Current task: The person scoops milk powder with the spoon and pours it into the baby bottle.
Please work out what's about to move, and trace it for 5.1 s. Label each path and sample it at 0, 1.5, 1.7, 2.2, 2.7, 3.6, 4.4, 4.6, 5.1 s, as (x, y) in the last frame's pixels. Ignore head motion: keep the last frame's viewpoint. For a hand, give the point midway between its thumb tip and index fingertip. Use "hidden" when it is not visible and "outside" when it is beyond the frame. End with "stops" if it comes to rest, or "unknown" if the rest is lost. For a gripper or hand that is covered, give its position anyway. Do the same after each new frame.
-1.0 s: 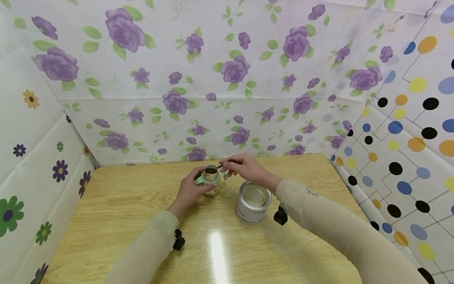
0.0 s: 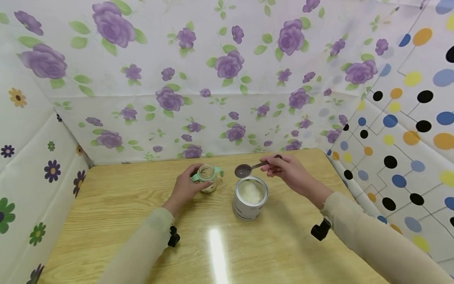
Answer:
metal spoon: (256, 166) (264, 185) (264, 185) (263, 185) (263, 185) (262, 183) (263, 196) (263, 195) (265, 190)
left hand: (207, 173) (217, 166) (227, 172) (241, 184) (243, 188) (246, 191) stops
right hand: (261, 159) (268, 177) (268, 178) (267, 178) (267, 178) (262, 180) (263, 190) (264, 188) (268, 183)

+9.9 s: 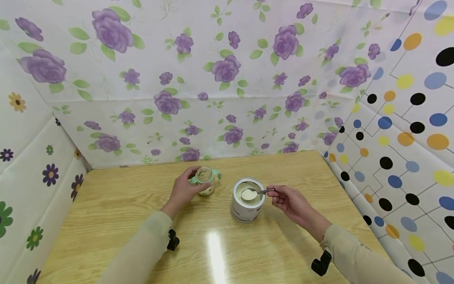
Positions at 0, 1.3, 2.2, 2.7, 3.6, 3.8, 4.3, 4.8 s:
metal spoon: (262, 192) (231, 156) (216, 160) (214, 162) (211, 167) stops
right hand: (268, 185) (238, 150) (220, 152) (216, 154) (209, 161) stops

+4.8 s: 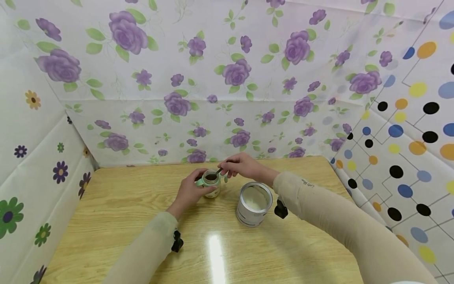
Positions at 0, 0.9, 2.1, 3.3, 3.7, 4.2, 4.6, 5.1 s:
metal spoon: (220, 170) (224, 163) (272, 187) (272, 194) (272, 195) (271, 196) (270, 195) (270, 190)
left hand: (211, 177) (211, 177) (211, 178) (228, 181) (240, 189) (248, 191) (249, 195) (250, 195)
right hand: (218, 166) (227, 156) (276, 180) (276, 186) (275, 188) (274, 188) stops

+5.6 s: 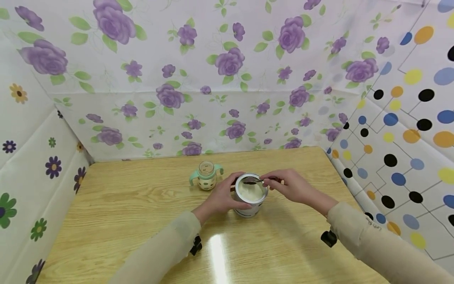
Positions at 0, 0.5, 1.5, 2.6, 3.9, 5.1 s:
metal spoon: (260, 181) (265, 191) (262, 192) (265, 187) stops
right hand: (259, 180) (265, 187) (262, 187) (270, 183) stops

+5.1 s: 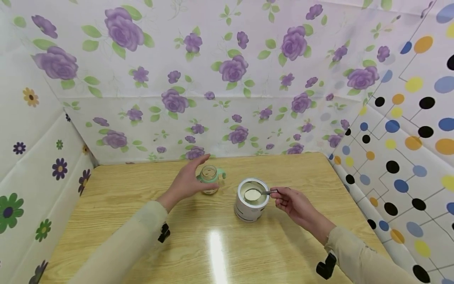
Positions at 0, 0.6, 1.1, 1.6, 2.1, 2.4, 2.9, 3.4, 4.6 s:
metal spoon: (266, 192) (268, 189) (269, 178) (252, 162) (230, 154) (224, 158) (218, 162) (218, 165) (216, 169)
right hand: (271, 187) (273, 184) (275, 173) (258, 157) (235, 149) (229, 151) (220, 156) (216, 161) (215, 165)

